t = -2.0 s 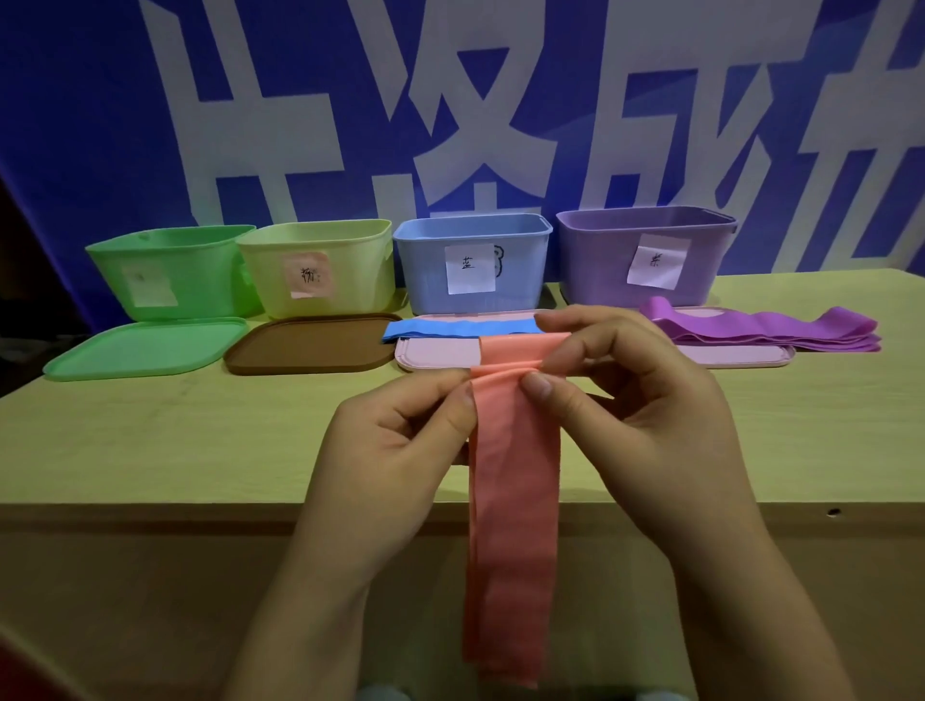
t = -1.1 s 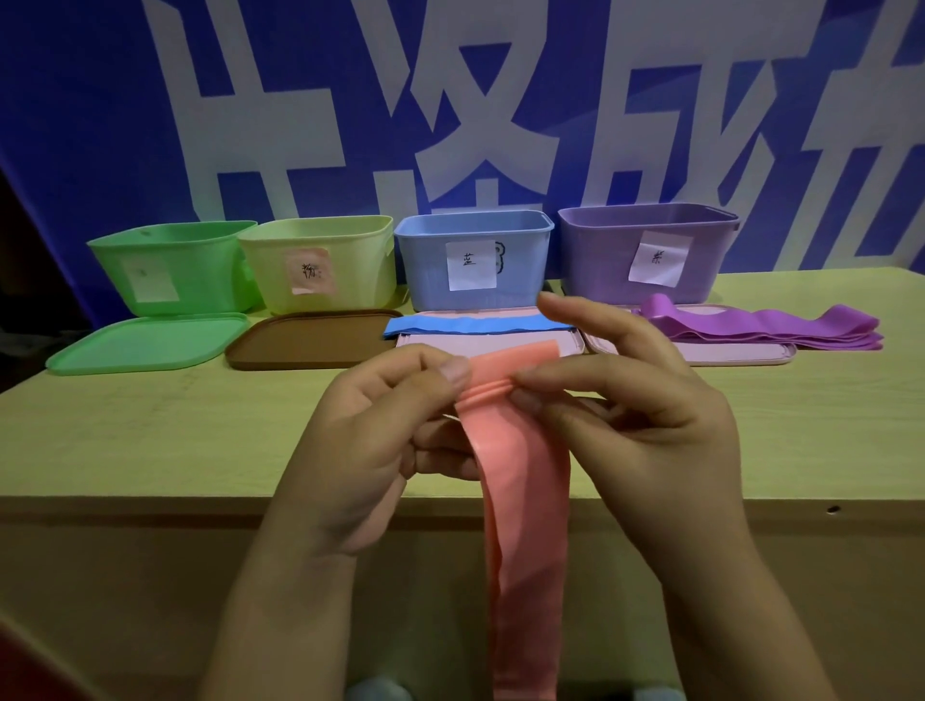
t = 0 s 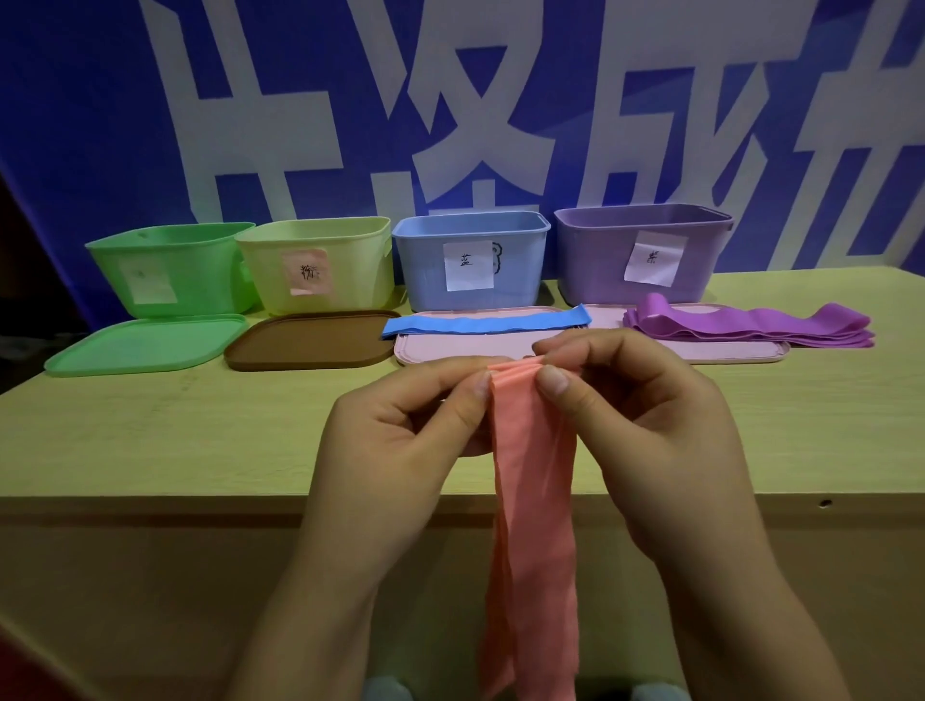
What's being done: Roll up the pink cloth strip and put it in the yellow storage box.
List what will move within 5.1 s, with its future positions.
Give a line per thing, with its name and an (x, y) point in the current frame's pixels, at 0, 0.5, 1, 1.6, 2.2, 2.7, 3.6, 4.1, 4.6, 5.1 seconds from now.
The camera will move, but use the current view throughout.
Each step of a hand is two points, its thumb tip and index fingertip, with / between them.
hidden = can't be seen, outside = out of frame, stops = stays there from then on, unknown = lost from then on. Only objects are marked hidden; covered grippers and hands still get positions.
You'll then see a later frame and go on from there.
pink cloth strip: (533, 520) (522, 504) (513, 536) (507, 525) (516, 533) (504, 568) (523, 553) (505, 562) (519, 546) (510, 523)
left hand: (493, 378)/(523, 355) (537, 418)/(536, 386) (510, 412)/(499, 340) (512, 387)/(517, 371) (513, 427)/(503, 353) (505, 424)/(517, 386) (506, 382)/(530, 424) (510, 412)/(532, 417) (515, 433)/(521, 390) (506, 432)/(497, 422)
right hand: (533, 376)/(541, 370) (538, 385)/(541, 380) (529, 405)/(531, 380) (518, 393)/(507, 377) (520, 424)/(516, 403) (559, 420)/(516, 400) (536, 407)/(518, 404) (550, 398)/(518, 372) (523, 395)/(507, 394) (522, 385)/(505, 381)

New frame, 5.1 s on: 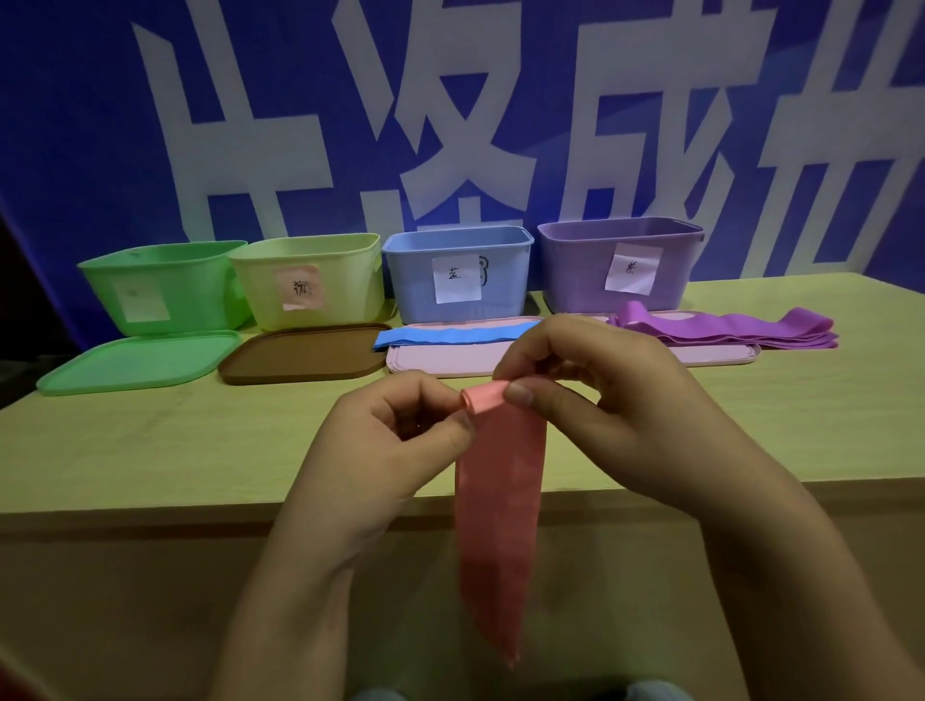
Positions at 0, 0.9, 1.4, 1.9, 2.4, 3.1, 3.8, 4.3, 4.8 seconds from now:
pink cloth strip: (499, 509) (519, 503) (505, 526) (495, 526) (482, 527) (498, 502) (494, 527) (492, 506) (490, 517)
left hand: (494, 428)/(484, 417) (516, 414)/(537, 403) (491, 393)/(512, 427) (480, 412)/(521, 426) (477, 401)/(504, 400) (480, 398)/(502, 371) (513, 418)/(518, 416) (496, 411)/(514, 387) (506, 435)/(506, 385)
right hand: (507, 383)/(491, 380) (516, 365)/(510, 366) (517, 379)/(524, 391) (526, 420)/(514, 424) (497, 404)/(477, 376) (508, 368)/(485, 350) (524, 392)/(505, 388) (500, 402)/(473, 374) (506, 391)/(481, 362)

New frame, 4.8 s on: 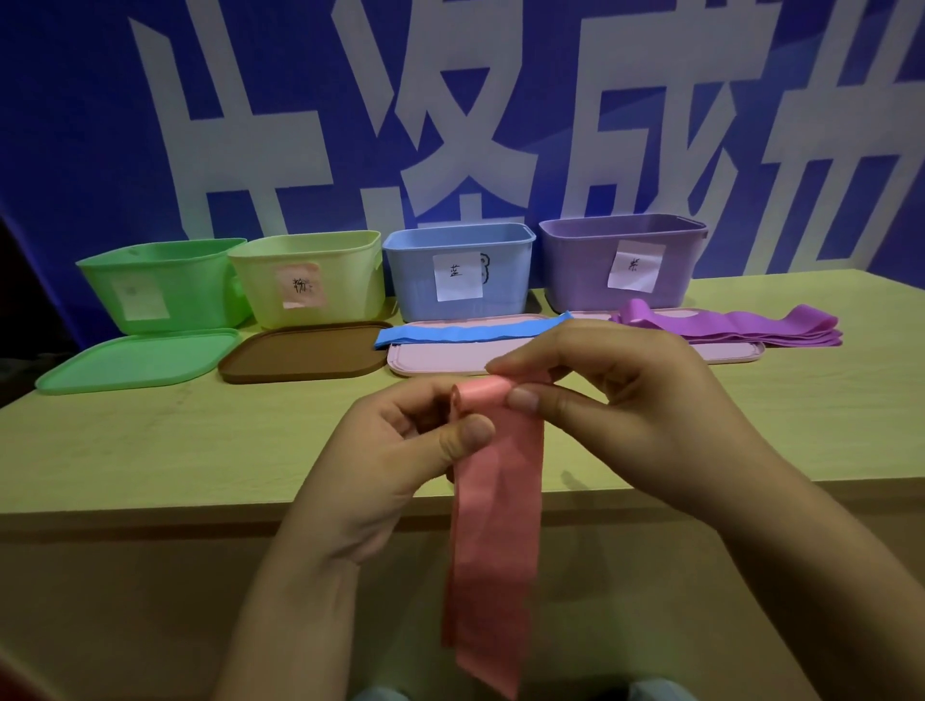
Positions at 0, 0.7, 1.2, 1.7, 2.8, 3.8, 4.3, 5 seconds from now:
pink cloth strip: (496, 520) (508, 517) (500, 500) (519, 494) (513, 510) (536, 490) (521, 503) (508, 503)
left hand: (512, 437)/(511, 385) (504, 416)/(516, 422) (504, 404)/(528, 389) (508, 422)/(525, 370) (523, 400)/(536, 392) (525, 407)/(547, 384) (526, 389)/(543, 398) (523, 446)/(524, 390)
right hand: (511, 392)/(485, 362) (523, 383)/(508, 352) (512, 413)/(484, 375) (541, 377)/(517, 350) (535, 390)/(521, 372) (535, 364)/(525, 341) (521, 392)/(509, 372) (542, 394)/(515, 362)

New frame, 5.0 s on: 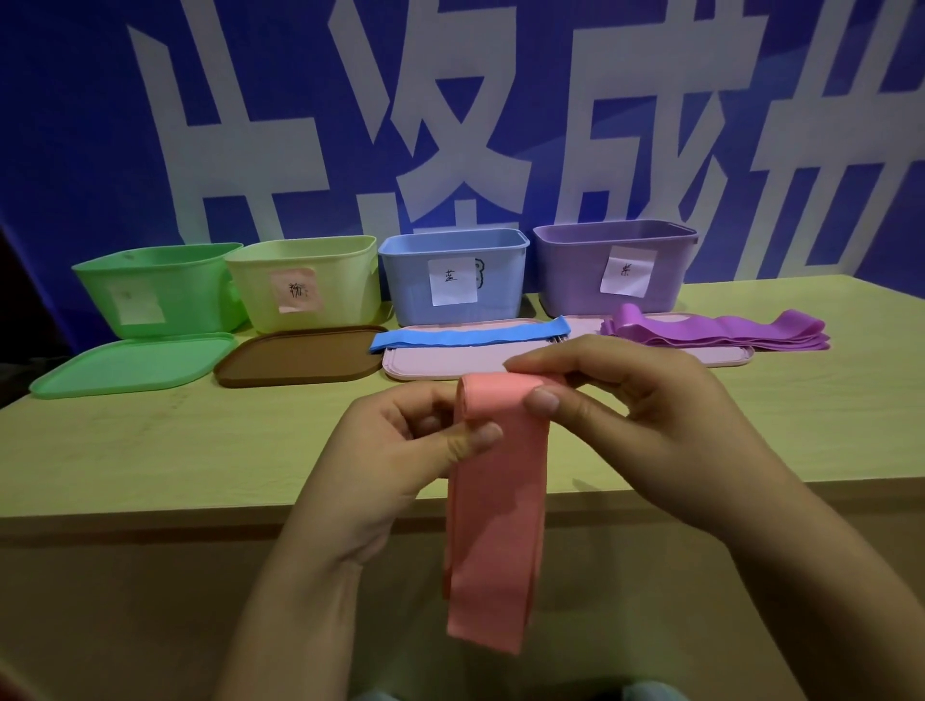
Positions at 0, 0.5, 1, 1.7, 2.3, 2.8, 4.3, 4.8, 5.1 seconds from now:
pink cloth strip: (497, 503) (513, 487) (524, 481) (515, 474) (526, 418) (526, 395) (543, 426) (533, 454) (544, 451)
left hand: (512, 447)/(513, 393) (513, 425)/(528, 399) (550, 415)/(535, 384) (531, 432)/(525, 373) (505, 408)/(515, 389) (510, 395)/(511, 390) (523, 419)/(483, 384) (511, 402)/(535, 389) (531, 414)/(545, 382)
right hand: (530, 397)/(504, 366) (534, 377)/(502, 337) (535, 384)/(513, 357) (513, 394)/(494, 355) (536, 328)/(522, 295) (535, 323)/(521, 289) (560, 313)/(542, 279) (545, 358)/(524, 321) (556, 360)/(537, 324)

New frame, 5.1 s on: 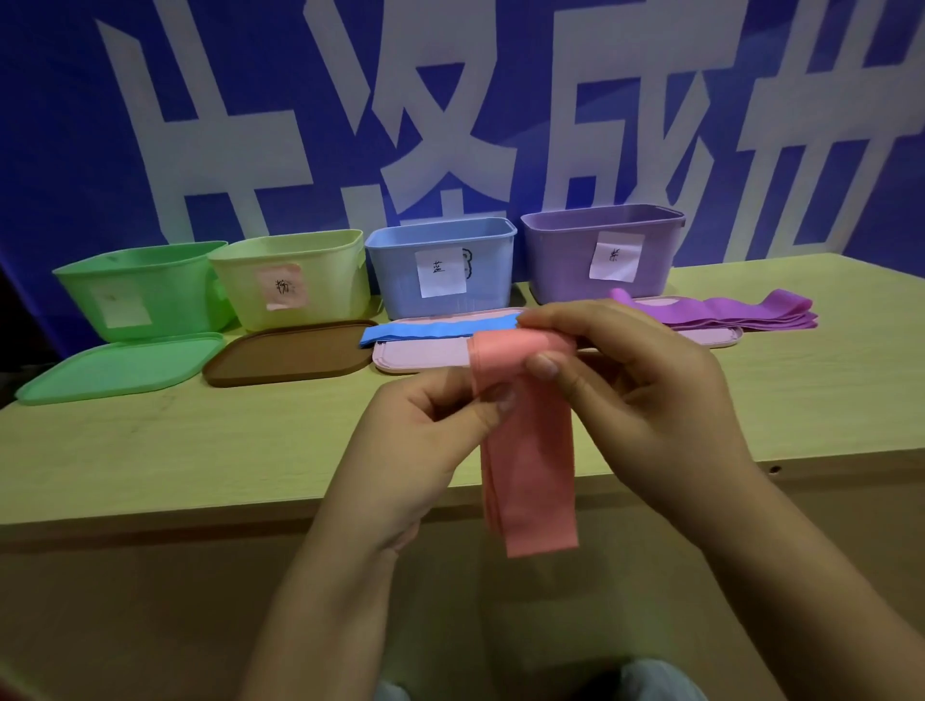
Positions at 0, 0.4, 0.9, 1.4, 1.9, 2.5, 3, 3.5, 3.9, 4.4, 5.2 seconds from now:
pink cloth strip: (528, 437) (533, 468) (527, 479) (533, 449) (542, 451) (538, 469) (524, 456) (533, 407) (533, 404) (525, 425) (538, 405)
left hand: (514, 400)/(528, 368) (533, 421)/(541, 387) (528, 437)/(534, 398) (505, 429)/(522, 386) (526, 429)/(539, 401) (525, 433)/(530, 407) (515, 437)/(519, 395) (539, 439)/(536, 409) (541, 422)/(535, 406) (549, 432)/(533, 421) (526, 440)/(536, 417)
right hand: (536, 345)/(517, 309) (536, 377)/(525, 336) (547, 404)/(509, 359) (553, 389)/(520, 348) (548, 380)/(525, 336) (531, 395)/(520, 355) (545, 396)/(515, 361) (544, 367)/(544, 326) (563, 358)/(557, 313) (543, 395)/(535, 368) (547, 370)/(537, 333)

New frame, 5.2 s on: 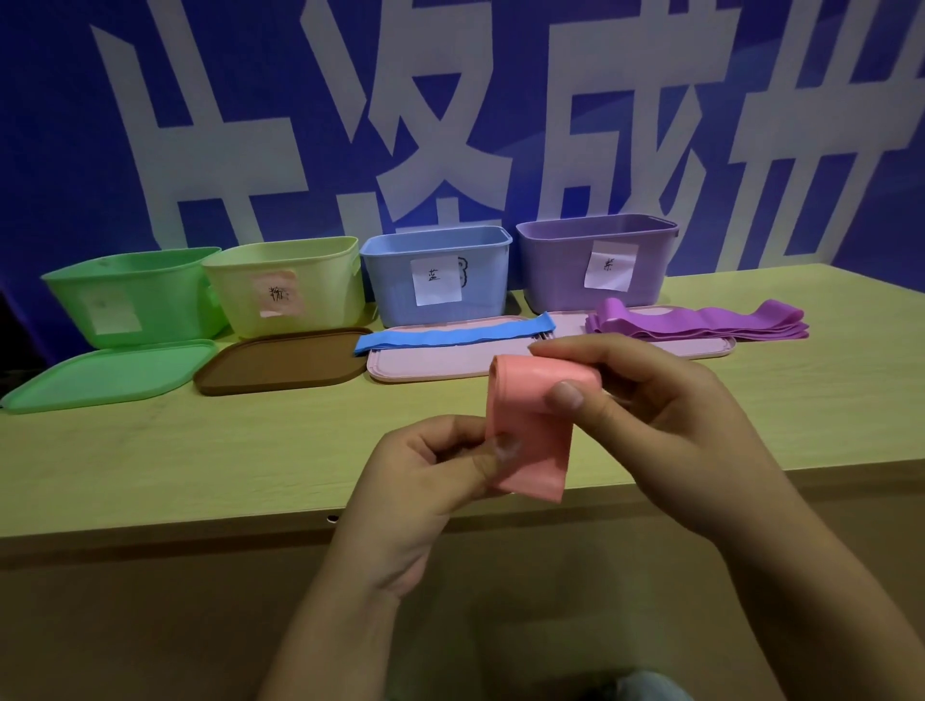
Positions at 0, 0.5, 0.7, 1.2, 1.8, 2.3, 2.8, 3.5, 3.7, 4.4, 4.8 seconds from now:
pink cloth strip: (535, 419) (536, 416) (526, 414) (523, 424) (519, 413) (533, 452) (541, 442) (528, 456) (515, 444) (370, 254) (288, 173)
left hand: (522, 455)/(533, 431) (554, 445)/(552, 433) (549, 446)/(544, 424) (533, 455)/(529, 422) (558, 426)/(521, 403) (550, 485)/(557, 411) (550, 445)/(543, 439) (555, 456)/(564, 423) (528, 423)/(538, 408) (350, 248)/(371, 249) (270, 174)/(282, 169)
right hand: (543, 385)/(534, 348) (558, 390)/(537, 337) (544, 403)/(530, 338) (569, 413)/(528, 364) (524, 432)/(516, 378) (557, 422)/(539, 450) (528, 458)/(537, 434) (564, 417)/(550, 440) (528, 401)/(541, 437) (375, 267)/(371, 240) (284, 178)/(280, 158)

